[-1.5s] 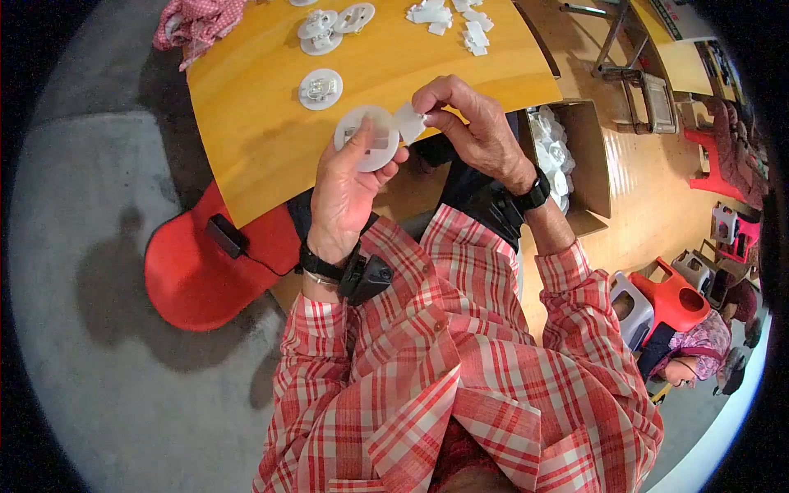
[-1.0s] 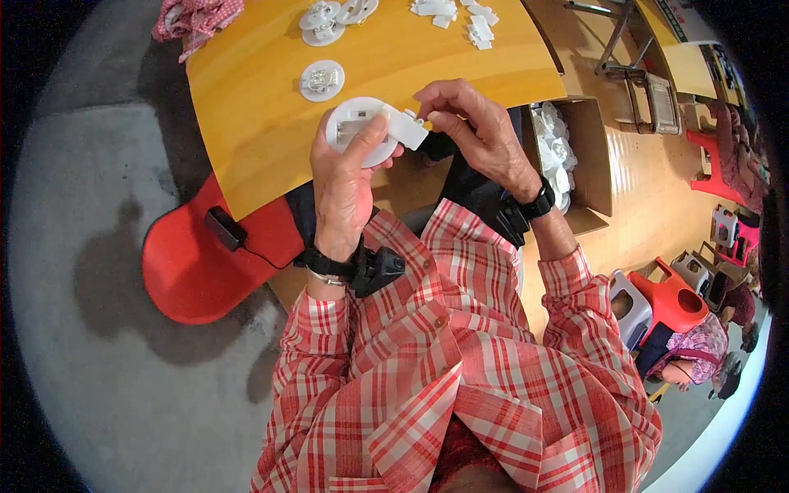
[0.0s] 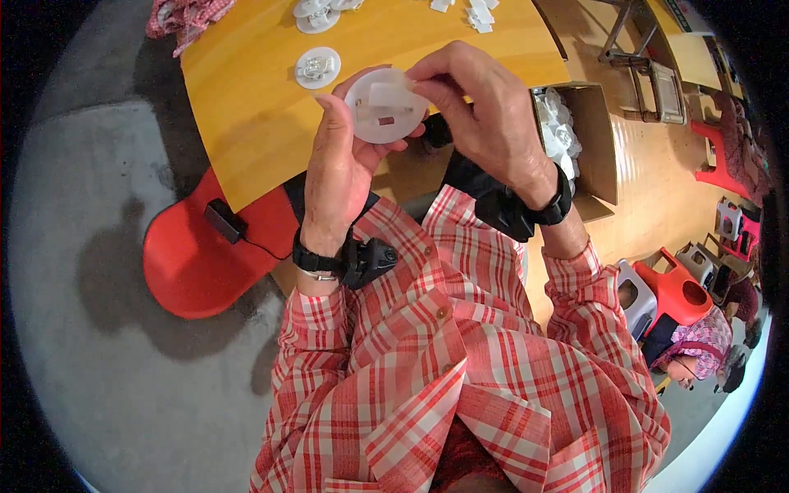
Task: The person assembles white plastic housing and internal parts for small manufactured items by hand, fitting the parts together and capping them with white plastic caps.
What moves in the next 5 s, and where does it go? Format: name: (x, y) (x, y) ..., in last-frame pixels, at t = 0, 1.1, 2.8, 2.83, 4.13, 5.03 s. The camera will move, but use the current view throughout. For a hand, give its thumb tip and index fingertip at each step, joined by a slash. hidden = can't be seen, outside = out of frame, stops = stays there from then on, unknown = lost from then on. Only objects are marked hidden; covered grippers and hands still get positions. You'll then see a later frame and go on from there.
round white plastic housing: (385, 106) (396, 105) (397, 93) (396, 93) (387, 94) (395, 100)
white rectangular battery cover: (392, 95) (396, 111) (397, 95) (395, 94) (389, 96) (393, 105)
left hand: (314, 93)/(382, 73) (345, 106)/(370, 92) (368, 107)/(363, 72) (368, 106)/(362, 71) (372, 94)/(360, 75) (383, 104)/(365, 73)
right hand: (420, 89)/(423, 79) (425, 101)/(423, 95) (423, 88)/(426, 77) (422, 87)/(426, 76) (413, 90)/(421, 70) (399, 90)/(411, 90)

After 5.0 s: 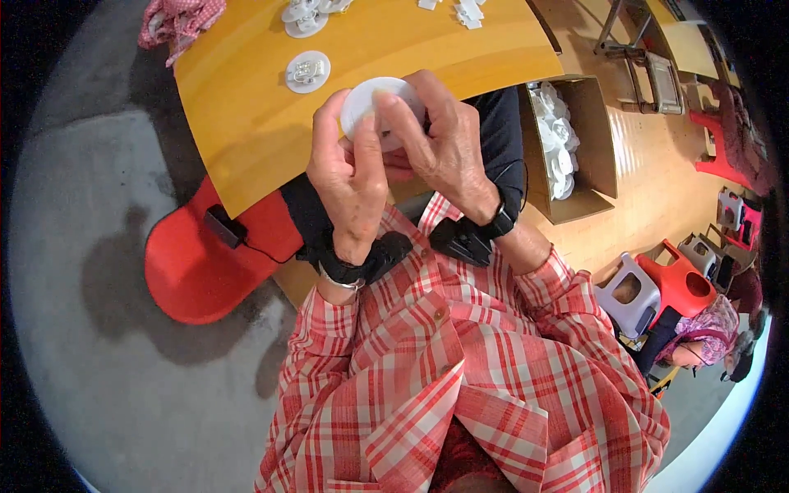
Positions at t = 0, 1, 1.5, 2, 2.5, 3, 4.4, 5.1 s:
round white plastic housing: (382, 113) (364, 131) (365, 133) (363, 138) (367, 135) (368, 131) hidden hidden
white rectangular battery cover: (381, 118) (365, 133) (366, 136) (364, 141) (368, 138) (369, 134) hidden hidden
round white plastic housing: (307, 71) (307, 71) (307, 71) (307, 71) (307, 71) (307, 71) (307, 71) (291, 94)
left hand: (370, 119)/(353, 89) (359, 117)/(354, 112) (359, 122)/(353, 118) (361, 125)/(355, 121) (364, 122)/(362, 119) (366, 118)/(365, 118) (336, 79)/(298, 53) (265, 94)/(274, 82)
right hand: (385, 104)/(399, 102) (383, 139)/(392, 127) (386, 140)/(394, 131) (384, 144)/(392, 137) (387, 135)/(392, 131) (385, 131)/(380, 128) (565, 154)/(562, 158) (577, 84)/(580, 80)

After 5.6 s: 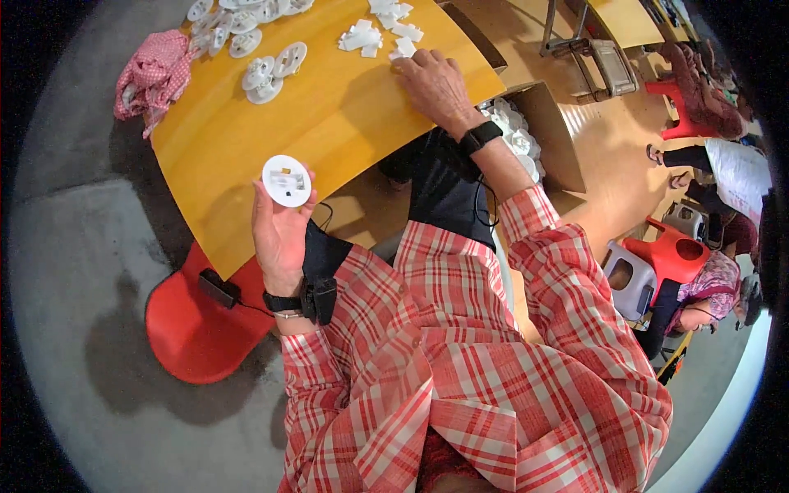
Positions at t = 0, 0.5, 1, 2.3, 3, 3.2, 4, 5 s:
round white plastic housing: (286, 180) (291, 179) (292, 183) (300, 181) (296, 180) (297, 179) (298, 179) (301, 172)
white rectangular battery cover: hidden (380, 78) hidden (321, 155) (302, 177) (303, 176) (304, 177) (310, 174)
left hand: (251, 187)/(280, 166) (256, 185)/(284, 163) (255, 187)/(290, 163) (243, 189)/(287, 152) (244, 196)/(277, 149) (245, 194)/(278, 149) (244, 196)/(278, 148) (288, 175)/(277, 154)
right hand: (404, 78)/(398, 65) (390, 84)/(390, 72) (375, 79)/(376, 70) (343, 151)/(333, 133) (321, 166)/(323, 154) (321, 165)/(322, 153) (323, 167)/(326, 153) (325, 166)/(334, 132)

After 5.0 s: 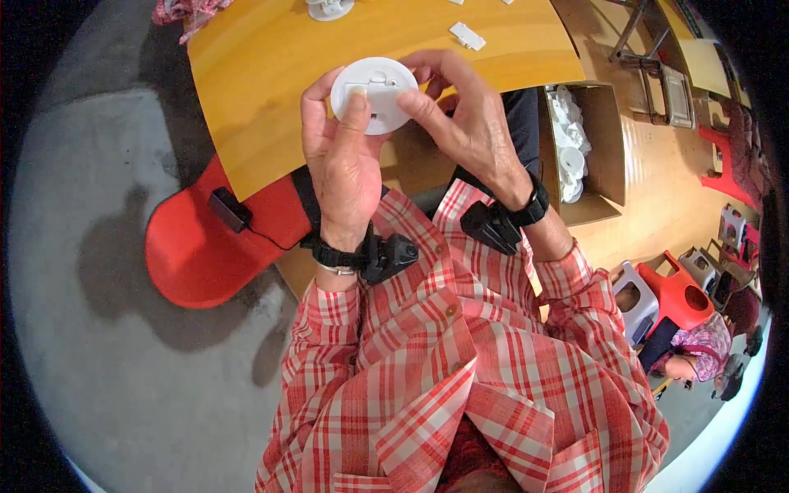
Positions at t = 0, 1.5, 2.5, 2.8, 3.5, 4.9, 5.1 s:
round white plastic housing: (374, 95) (388, 69) hidden hidden hidden hidden hidden
white rectangular battery cover: (376, 101) (389, 74) hidden hidden hidden hidden hidden
round white plastic housing: outside outside outside outside (291, 21) (345, 90) (348, 93)
white rectangular battery cover: (467, 36) (467, 36) (467, 36) (467, 36) (457, 39) (404, 61) (401, 69)
left hand: (352, 95)/(341, 71) (376, 61)/(375, 50) (319, 37)/(304, 23) (342, 2)/outside (270, 17)/(286, 6) (280, 109)/(343, 73) (293, 116)/(343, 75)
right hand: (398, 97)/(413, 63) (410, 73)/(414, 52) (569, 166)/(565, 171) (576, 157)/(583, 160) (455, 57)/(463, 46) (424, 73)/(408, 47) (424, 82)/(406, 56)

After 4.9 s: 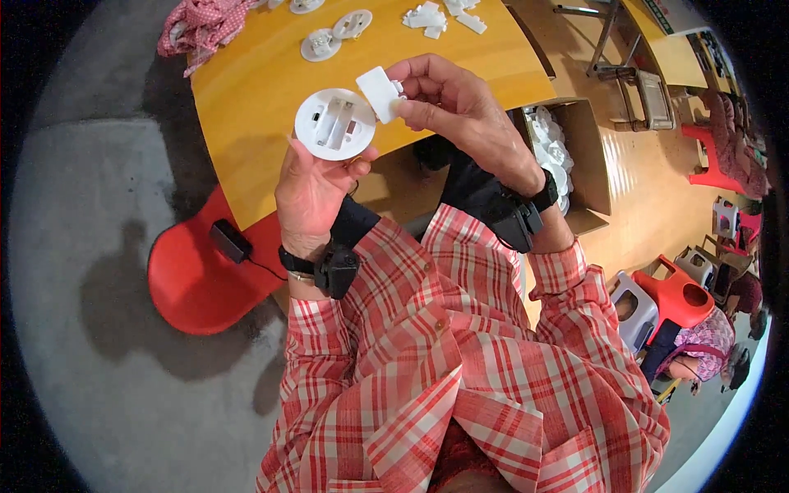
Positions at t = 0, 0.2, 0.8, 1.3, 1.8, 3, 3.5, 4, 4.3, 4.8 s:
round white plastic housing: (334, 124) (337, 127) (351, 130) (351, 123) (358, 123) (358, 123) (361, 129) (367, 127) (377, 125) (375, 123)
white rectangular battery cover: (380, 95) (377, 102) (378, 116) (369, 114) (358, 121) (358, 126) (361, 132) (369, 131) (378, 128) (376, 125)
left hand: (277, 141)/(331, 109) (287, 146)/(332, 110) (317, 147)/(334, 105) (335, 144)/(322, 100) (355, 149)/(330, 104) (358, 149)/(325, 105) (346, 133)/(336, 108) (354, 130)/(341, 110) (362, 126)/(349, 109) (355, 121)/(355, 107)
right hand: (399, 105)/(386, 83) (400, 112)/(385, 91) (402, 118)/(391, 100) (396, 112)/(393, 98) (391, 114)/(397, 102) (389, 121)/(391, 109) (406, 143)/(380, 118) (388, 131)/(394, 109) (381, 121)/(393, 111) (387, 117)/(399, 115)

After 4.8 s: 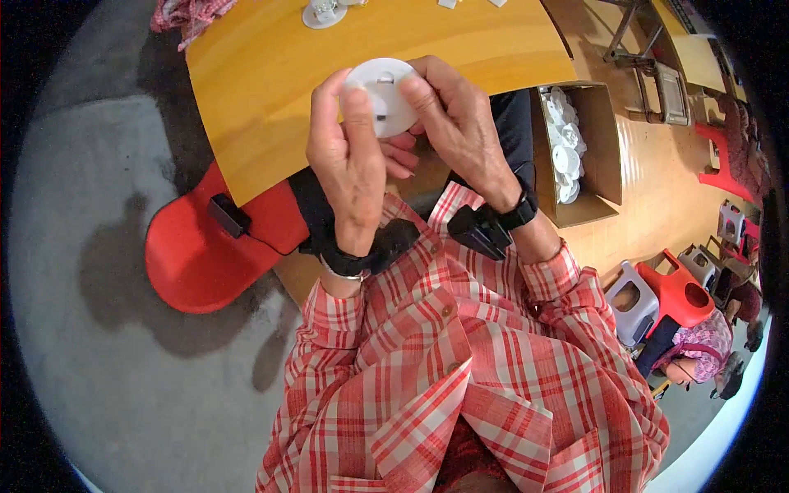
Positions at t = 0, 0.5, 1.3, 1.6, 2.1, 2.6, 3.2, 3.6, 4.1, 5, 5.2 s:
round white plastic housing: (382, 97) (382, 87) (441, 90) hidden hidden hidden hidden hidden hidden hidden hidden
white rectangular battery cover: (383, 100) (382, 91) (440, 91) hidden hidden hidden hidden hidden hidden hidden hidden
round white plastic housing: (324, 12) (324, 12) (324, 12) (324, 12) (312, 9) (301, 44) (316, 77) (324, 86) (320, 102) (313, 112) (320, 114)
white rectangular battery cover: hidden hidden hidden hidden hidden hidden hidden outside (380, 47) (372, 101) (389, 90)
left hand: (360, 93)/(361, 78) (362, 84)/(360, 72) (384, 79)/(381, 70) (312, 65)/(308, 62) (329, 23)/outside (308, 58)/(288, 39) (276, 89)/(314, 63) (282, 98)/(326, 71) (267, 115)/(322, 82) (262, 139)/(306, 93) (266, 135)/(313, 90)
right hand: (397, 90)/(410, 87) (398, 94)/(406, 81) (469, 94)/(473, 96) (586, 141)/(580, 145) (577, 167)/(583, 180) (502, 4)/(502, 0) outside outside (391, 50)/(393, 12) (408, 105)/(379, 86) (416, 101)/(393, 75)

